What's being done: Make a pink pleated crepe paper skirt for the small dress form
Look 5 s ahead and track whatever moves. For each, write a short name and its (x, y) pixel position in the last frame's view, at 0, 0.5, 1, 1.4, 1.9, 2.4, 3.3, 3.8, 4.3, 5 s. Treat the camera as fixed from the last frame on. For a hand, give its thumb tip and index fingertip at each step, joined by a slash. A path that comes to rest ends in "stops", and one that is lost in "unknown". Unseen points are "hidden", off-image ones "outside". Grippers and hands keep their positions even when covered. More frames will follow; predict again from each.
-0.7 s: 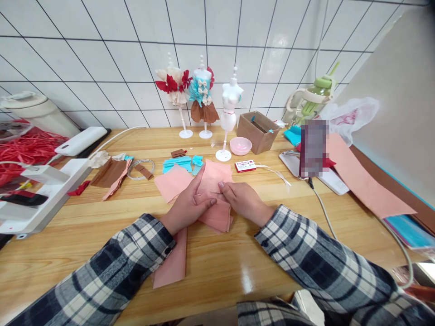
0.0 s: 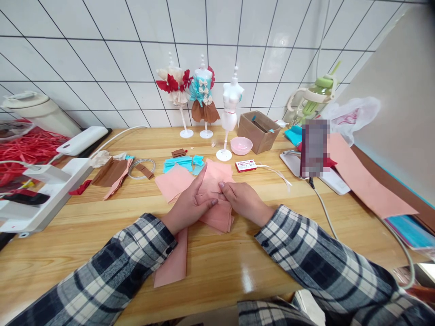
left hand: (218, 199)/(204, 164) (216, 198)/(201, 163) (214, 195)/(197, 161) (214, 195)/(197, 161) (220, 198)/(204, 163) (221, 201)/(204, 164) (221, 203)/(206, 168) (221, 204)/(210, 170) (222, 204)/(208, 169) (221, 208)/(216, 178)

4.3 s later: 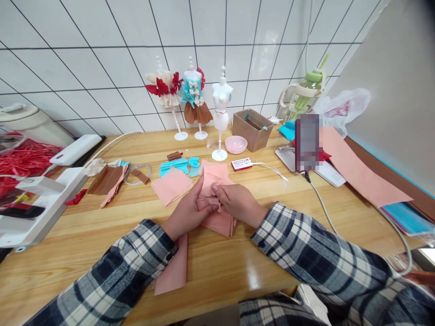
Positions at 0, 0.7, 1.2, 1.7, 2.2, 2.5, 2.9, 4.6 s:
small metal thread snips: (213, 197) (212, 197) hidden hidden hidden hidden (216, 190) (227, 192)
stack of pink crepe paper squares: (216, 197) (216, 198) (216, 198) (216, 198) (216, 198) (216, 199) (216, 198) (209, 180)
left hand: (218, 204)/(204, 170) (218, 208)/(212, 179) (219, 209)/(214, 183) (219, 209)/(213, 184) (219, 209)/(214, 183) (219, 210)/(214, 186) (219, 207)/(211, 183) (142, 171)/(142, 168)

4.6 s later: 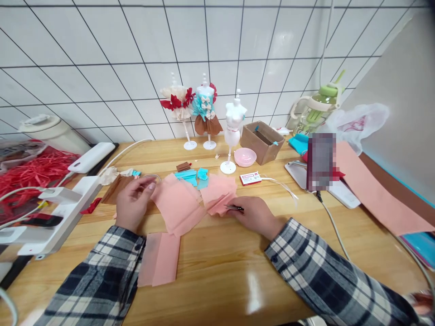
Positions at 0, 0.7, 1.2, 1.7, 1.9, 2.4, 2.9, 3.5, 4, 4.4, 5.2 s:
small metal thread snips: (236, 208) (234, 221) (228, 247) (188, 267) (213, 232) (220, 194) (223, 192) (228, 186) (221, 207) (222, 211) (240, 192)
stack of pink crepe paper squares: (219, 197) (208, 207) (213, 231) (138, 206) (115, 198) (111, 200) stops
flat pink crepe paper sheets: (177, 203) (177, 203) (177, 203) (177, 203) (177, 203) (167, 215) (154, 205) stops
small pink crepe paper piece: hidden (219, 184) (219, 184) (219, 184) (219, 184) (213, 195) (212, 195) (211, 192) (217, 188) stops
long folded pink crepe paper strip: (160, 259) (160, 259) (160, 259) (184, 280) hidden hidden hidden hidden hidden hidden hidden
stack of blue crepe paper: (186, 177) (186, 177) (186, 177) (186, 177) (186, 177) (186, 177) (186, 180) (162, 164) (198, 219) (196, 218) (171, 195)
left hand: (154, 184)/(153, 180) (179, 219)/(180, 200) (205, 243)/(214, 219) unknown
right hand: (231, 209)/(225, 209) (229, 215)/(227, 214) (221, 241)/(220, 234) (185, 283)/(186, 262) (208, 228)/(205, 225) (218, 200)/(216, 188) (224, 198)/(220, 188) (226, 194)/(225, 182) (209, 213)/(208, 206) (212, 211)/(205, 215) (230, 192)/(230, 198)

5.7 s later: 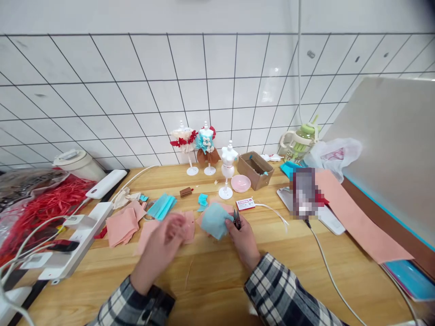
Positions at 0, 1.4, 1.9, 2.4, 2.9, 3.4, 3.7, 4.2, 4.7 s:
small metal thread snips: (237, 219) (224, 238) (213, 248) stops
single light blue crepe paper sheet: (215, 220) (200, 239) (190, 230) stops
left hand: (184, 226)/(181, 225) (209, 246)/(211, 239) (199, 236)/(193, 236) (200, 235)/(197, 238) (199, 237)/(196, 233) (201, 238)/(196, 232) (201, 239)/(194, 226) stops
right hand: (226, 219)/(226, 219) (212, 246)/(215, 243) (209, 250)/(206, 252) (205, 256)/(202, 255) (204, 256)/(203, 257) (205, 255)/(204, 258) (205, 255)/(205, 259) stops

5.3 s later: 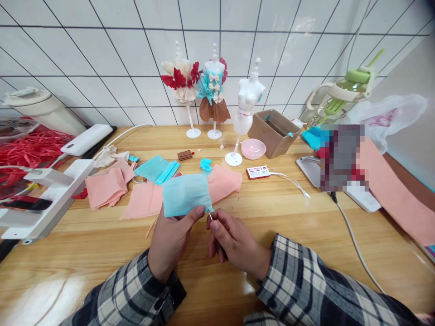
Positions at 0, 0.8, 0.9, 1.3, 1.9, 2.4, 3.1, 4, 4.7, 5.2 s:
single light blue crepe paper sheet: (186, 195) (187, 195) (187, 195) (188, 195) (194, 192) (194, 193) (195, 194) (197, 197) (195, 195) (191, 195)
left hand: (203, 205)/(191, 184) (200, 206)/(188, 185) (200, 206)/(187, 183) (201, 206)/(189, 184) (200, 204)/(188, 179) (200, 203)/(184, 177) (203, 204)/(183, 181) (200, 204)/(200, 200) (205, 208)/(196, 198) (202, 209)/(191, 195)
right hand: (210, 222)/(205, 229) (210, 222)/(210, 231) (210, 223)/(209, 232) (210, 224)/(207, 231) (205, 231)/(207, 240) (206, 230)/(208, 239) (208, 225)/(207, 233) (218, 214)/(214, 224) (215, 218)/(212, 227) (213, 222)/(211, 228)

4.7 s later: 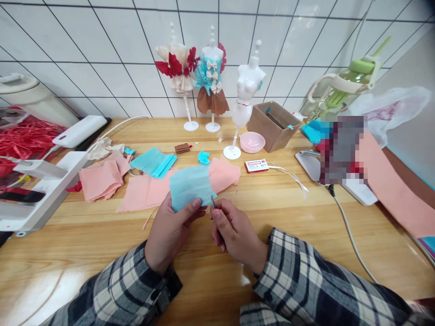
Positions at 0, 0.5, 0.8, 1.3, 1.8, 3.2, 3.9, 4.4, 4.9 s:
small metal thread snips: (214, 208) (212, 209) (211, 210) (213, 210) (211, 214) (202, 225) (205, 218) (206, 220) (211, 213)
single light blue crepe paper sheet: (192, 187) (187, 187) (186, 187) (188, 189) (187, 190) (183, 196) (182, 193) (187, 195) (189, 196)
left hand: (201, 200)/(192, 191) (199, 201)/(187, 188) (197, 200)/(185, 188) (198, 201)/(186, 188) (194, 205)/(187, 199) (189, 203)/(189, 198) (191, 198)/(187, 193) (196, 201)/(192, 194) (196, 203)/(195, 198)
right hand: (212, 210)/(208, 219) (210, 215)/(207, 220) (209, 215)/(208, 221) (213, 211)/(209, 219) (211, 213)/(208, 222) (200, 232)/(204, 243) (202, 227)/(202, 232) (204, 223)/(204, 231) (209, 216)/(207, 226)

